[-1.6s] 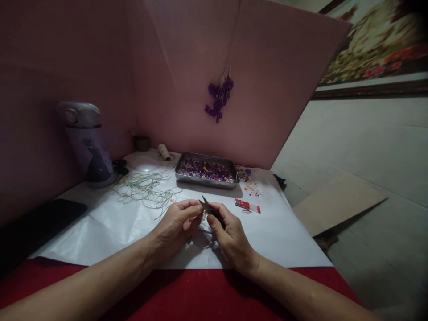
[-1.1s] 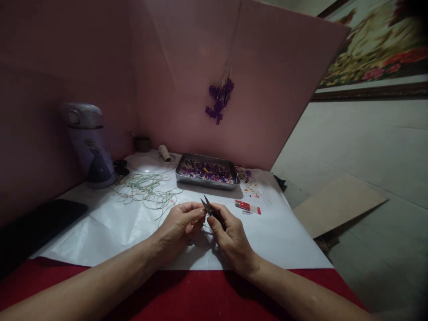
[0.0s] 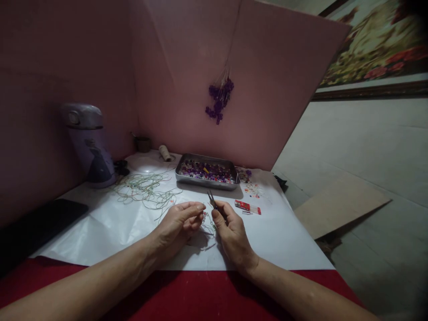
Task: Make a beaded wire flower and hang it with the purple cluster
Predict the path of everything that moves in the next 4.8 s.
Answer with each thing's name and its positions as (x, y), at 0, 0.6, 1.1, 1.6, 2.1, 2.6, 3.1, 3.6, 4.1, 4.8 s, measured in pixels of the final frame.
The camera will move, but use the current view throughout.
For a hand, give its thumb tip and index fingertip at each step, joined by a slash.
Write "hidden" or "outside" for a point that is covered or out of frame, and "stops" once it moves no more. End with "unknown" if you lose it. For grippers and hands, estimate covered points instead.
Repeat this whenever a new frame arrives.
blue-handled thread snips: (216, 207) (214, 212) (214, 212) (214, 212) (215, 212) (215, 211) (217, 210) (224, 209) (228, 211) (228, 211)
left hand: (208, 206)/(205, 211) (210, 208)/(204, 212) (210, 209)/(206, 212) (211, 209)/(207, 213) (210, 207)/(205, 212) (211, 208)/(206, 212) (211, 208)/(208, 212) (209, 207)/(205, 214) (212, 211)/(212, 215) (209, 206)/(209, 209)
right hand: (213, 210)/(208, 204) (208, 215)/(203, 208) (208, 214)/(203, 206) (210, 214)/(205, 210) (208, 214)/(204, 210) (208, 215)/(203, 209) (212, 211)/(206, 210) (222, 207)/(217, 200) (205, 221)/(205, 221) (212, 216)/(214, 221)

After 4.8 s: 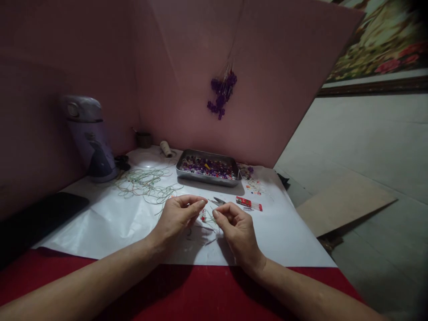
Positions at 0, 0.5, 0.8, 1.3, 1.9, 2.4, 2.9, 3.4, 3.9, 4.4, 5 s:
beaded wire strand: (205, 221) (205, 222) (205, 222) (207, 224) (209, 227) stops
left hand: (210, 201)/(209, 204) (213, 208)/(208, 214) (206, 202)/(206, 198) (209, 209)/(210, 205) (210, 211)/(210, 208) (211, 212)/(210, 210) (211, 212)/(210, 209) (211, 212)/(211, 208) (211, 217)/(211, 209) stops

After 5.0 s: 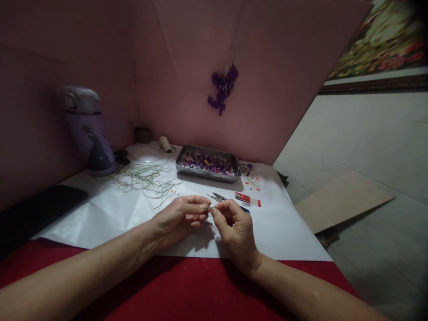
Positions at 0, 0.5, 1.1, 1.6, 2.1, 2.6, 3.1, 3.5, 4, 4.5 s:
left hand: (210, 210)/(210, 204) (210, 210)/(210, 205) (212, 209)/(210, 205) (213, 210)/(211, 207) (212, 209)/(211, 209) (212, 210)/(209, 212) (214, 210)/(207, 216) (212, 202)/(208, 209) (218, 209)/(221, 208) (204, 208)/(213, 204)
right hand: (212, 210)/(213, 216) (211, 210)/(213, 215) (212, 210)/(213, 215) (212, 210)/(213, 215) (212, 210)/(213, 214) (213, 208)/(213, 216) (213, 211)/(212, 208) (223, 206)/(213, 203) (219, 210)/(212, 213) (225, 203)/(220, 206)

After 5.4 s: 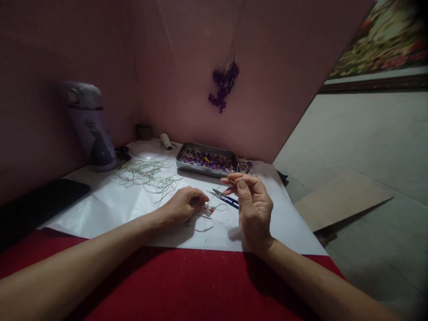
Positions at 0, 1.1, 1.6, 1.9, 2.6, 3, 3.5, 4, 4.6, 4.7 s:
left hand: (203, 206)/(209, 203) (206, 203)/(207, 202) (203, 194)/(204, 193) (195, 191)/(200, 190) (190, 188)/(197, 185) (210, 208)/(208, 203) (195, 198)/(200, 201) (186, 191)/(192, 191) (191, 191)/(196, 194) (193, 190)/(198, 193)
right hand: (241, 180)/(235, 180) (239, 182)/(234, 181) (236, 186)/(231, 184) (235, 186)/(230, 186) (234, 188)/(229, 189) (232, 186)/(228, 188) (230, 187)/(226, 187) (230, 187)/(225, 186) (230, 188)/(225, 190) (230, 188)/(225, 192)

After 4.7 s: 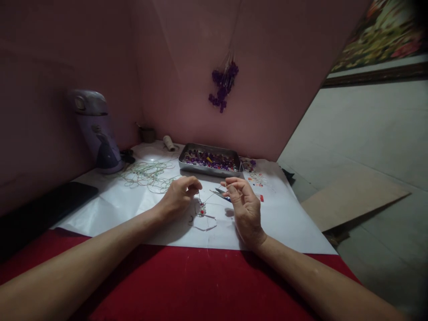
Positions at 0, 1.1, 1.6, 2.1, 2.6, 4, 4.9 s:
left hand: (195, 190)/(200, 192) (191, 176)/(191, 172) (200, 174)/(203, 175) (202, 193)/(209, 197) (209, 199)/(209, 203) (203, 193)/(204, 197) (203, 192)/(205, 197)
right hand: (231, 187)/(227, 191) (233, 184)/(227, 185) (232, 185)/(226, 188) (232, 186)/(227, 188) (232, 184)/(228, 187) (220, 194)/(217, 197) (209, 190)/(208, 195)

